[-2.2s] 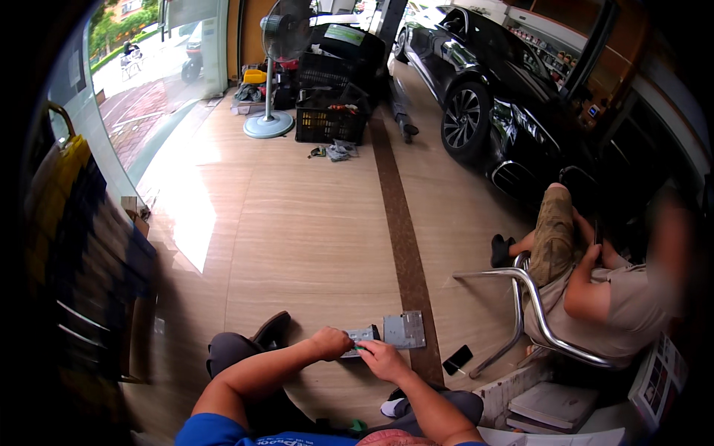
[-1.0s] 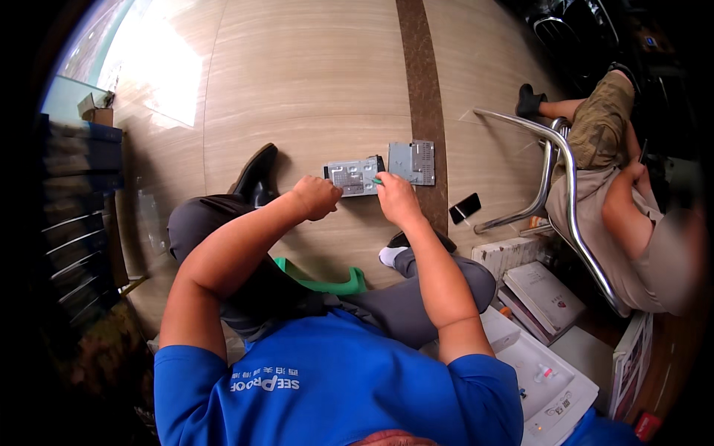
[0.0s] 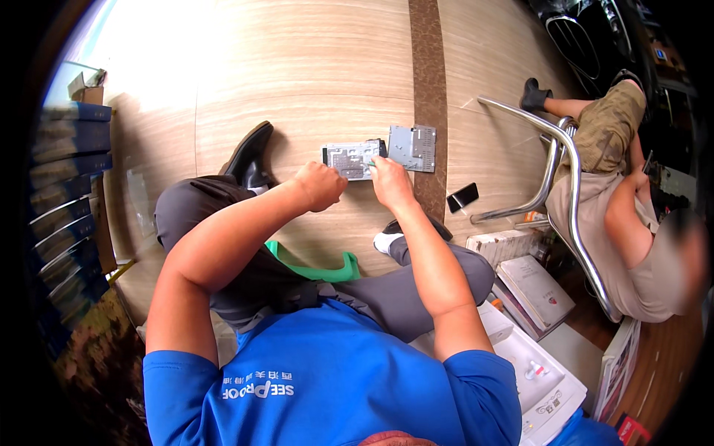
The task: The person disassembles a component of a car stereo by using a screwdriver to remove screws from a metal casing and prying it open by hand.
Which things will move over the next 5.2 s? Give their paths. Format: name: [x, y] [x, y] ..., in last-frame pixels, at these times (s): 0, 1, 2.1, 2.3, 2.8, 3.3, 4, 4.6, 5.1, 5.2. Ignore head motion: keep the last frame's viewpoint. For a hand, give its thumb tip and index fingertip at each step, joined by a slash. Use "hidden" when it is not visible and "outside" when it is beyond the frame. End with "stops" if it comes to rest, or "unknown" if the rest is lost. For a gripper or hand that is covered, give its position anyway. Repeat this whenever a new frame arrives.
left hand: [335, 201]/[334, 186] [337, 201]/[334, 188] [335, 194]/[334, 179] [336, 182]/[336, 166] [336, 170]/[339, 154] stops

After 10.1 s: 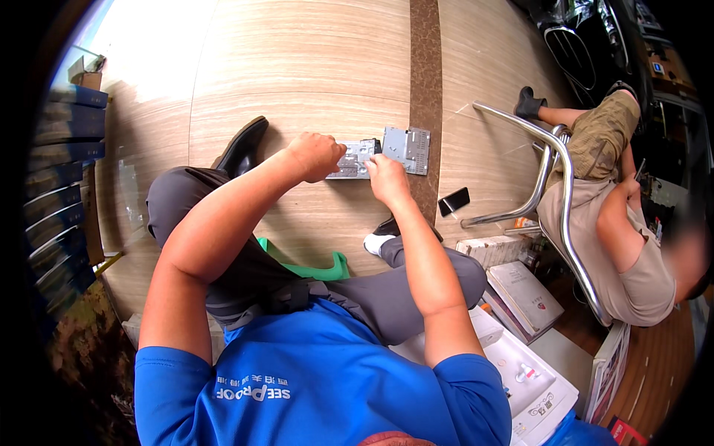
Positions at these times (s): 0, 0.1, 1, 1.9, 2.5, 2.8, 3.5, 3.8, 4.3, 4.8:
green-handled screwdriver: [370, 161] [371, 161] [369, 159] [365, 162] [362, 163] [356, 157] [367, 162] [359, 160] [357, 161] [362, 155]
right hand: [368, 165]/[372, 162] [366, 164]/[370, 159] [363, 161]/[366, 161] [364, 165]/[369, 163] [357, 171]/[356, 165] [352, 161]/[359, 164] [366, 163]/[369, 161] [360, 169]/[358, 160] [355, 167]/[357, 162] [359, 161]/[359, 159]

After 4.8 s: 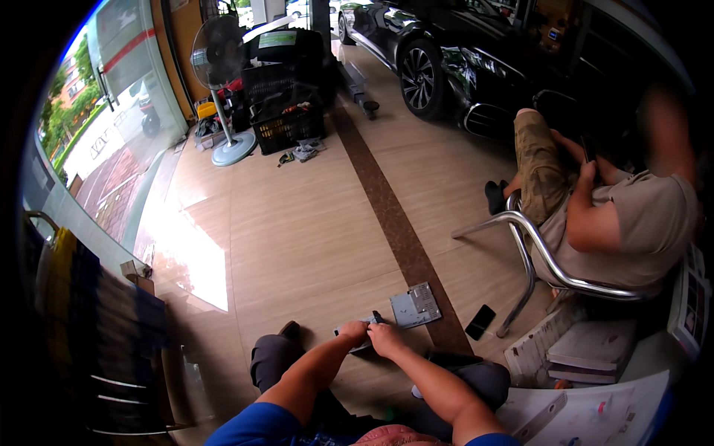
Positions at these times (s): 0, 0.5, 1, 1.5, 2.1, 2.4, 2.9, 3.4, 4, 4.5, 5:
green-handled screwdriver: [369, 326] [369, 323] [367, 296] [377, 265] [381, 290] [382, 283] [383, 291] [414, 300] [425, 334] [429, 318] [421, 319]
left hand: [367, 334]/[369, 329] [367, 331]/[367, 329] [344, 283]/[343, 286] [319, 256]/[321, 261] [357, 282]/[356, 285] [358, 284]/[355, 282] [359, 297]/[355, 289] [350, 312]/[345, 300] [347, 317]/[342, 305] [339, 318]/[334, 308] [332, 312]/[326, 300]
right hand: [368, 331]/[370, 329] [370, 323]/[374, 326] [380, 294]/[380, 295] [385, 285]/[379, 270] [367, 286]/[362, 289] [364, 281]/[362, 284] [366, 292]/[365, 294] [402, 291]/[403, 294] [417, 324]/[418, 326] [420, 321]/[423, 322] [418, 323]/[416, 323]

